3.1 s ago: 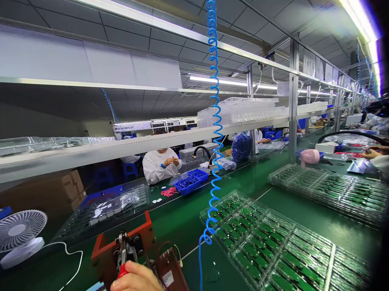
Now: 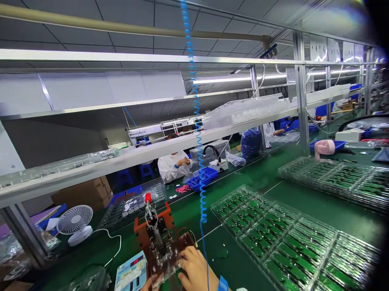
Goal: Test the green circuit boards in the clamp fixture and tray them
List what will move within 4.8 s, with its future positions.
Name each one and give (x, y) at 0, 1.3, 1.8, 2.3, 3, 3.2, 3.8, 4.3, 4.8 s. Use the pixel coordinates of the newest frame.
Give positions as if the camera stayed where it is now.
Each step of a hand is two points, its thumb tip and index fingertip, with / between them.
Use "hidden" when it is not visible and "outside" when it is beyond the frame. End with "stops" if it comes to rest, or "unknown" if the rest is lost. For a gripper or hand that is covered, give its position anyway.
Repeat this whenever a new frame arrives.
green oval circuit board: hidden hidden hidden outside outside outside (179, 281) (178, 281) (167, 281)
green oval circuit board: hidden (313, 236) (300, 230) hidden hidden hidden hidden hidden hidden
right hand: (180, 279)/(174, 272) (301, 227)/(304, 227) (295, 224)/(298, 224) outside outside outside (184, 288)/(178, 274) outside/(180, 279) (170, 207)/(167, 198)

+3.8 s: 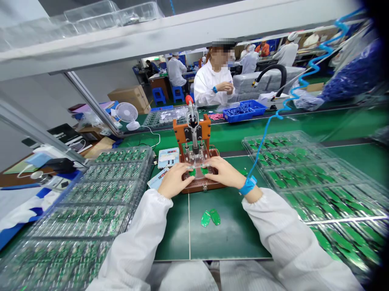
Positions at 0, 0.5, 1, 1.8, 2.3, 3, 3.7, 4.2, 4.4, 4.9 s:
red-handled clamp lever: (189, 99) (189, 99) (189, 99) (190, 128) (193, 136) (194, 138) (198, 137) stops
left hand: (193, 177)/(192, 172) (193, 177)/(192, 173) (210, 201)/(216, 196) (209, 200)/(215, 198) (209, 200)/(216, 198) (213, 204)/(217, 199) (170, 185)/(171, 163) (171, 187)/(172, 163) (171, 186)/(171, 161) (167, 189)/(168, 163)
right hand: (205, 176)/(202, 168) (205, 177)/(203, 171) (210, 117)/(208, 107) (198, 133)/(181, 123) (203, 154)/(189, 145) (201, 158)/(193, 150) stops

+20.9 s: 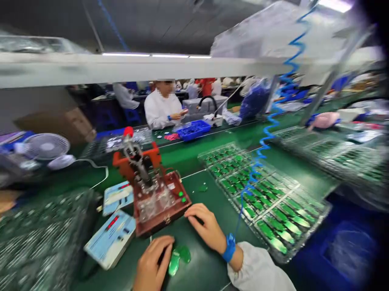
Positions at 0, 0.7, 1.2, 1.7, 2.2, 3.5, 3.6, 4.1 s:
red-handled clamp lever: (128, 133) (128, 133) (128, 133) (128, 133) (128, 133) (131, 185) (131, 177) (137, 177)
green oval circuit board: (174, 263) (173, 265) (162, 255) (147, 213) (146, 214) (131, 219) stops
green oval circuit board: (184, 254) (184, 255) (182, 236) (166, 202) (166, 204) (145, 211) stops
left hand: (169, 249)/(174, 246) (172, 277)/(178, 267) (164, 259)/(165, 252) (152, 214)/(152, 211) (151, 216)/(150, 211) (187, 240)/(189, 232) stops
right hand: (190, 219)/(185, 221) (189, 270)/(185, 258) (184, 244)/(181, 237) (165, 208)/(162, 201) (166, 210)/(164, 203) (144, 188)/(116, 181) (150, 192)/(124, 189) (152, 199)/(132, 193)

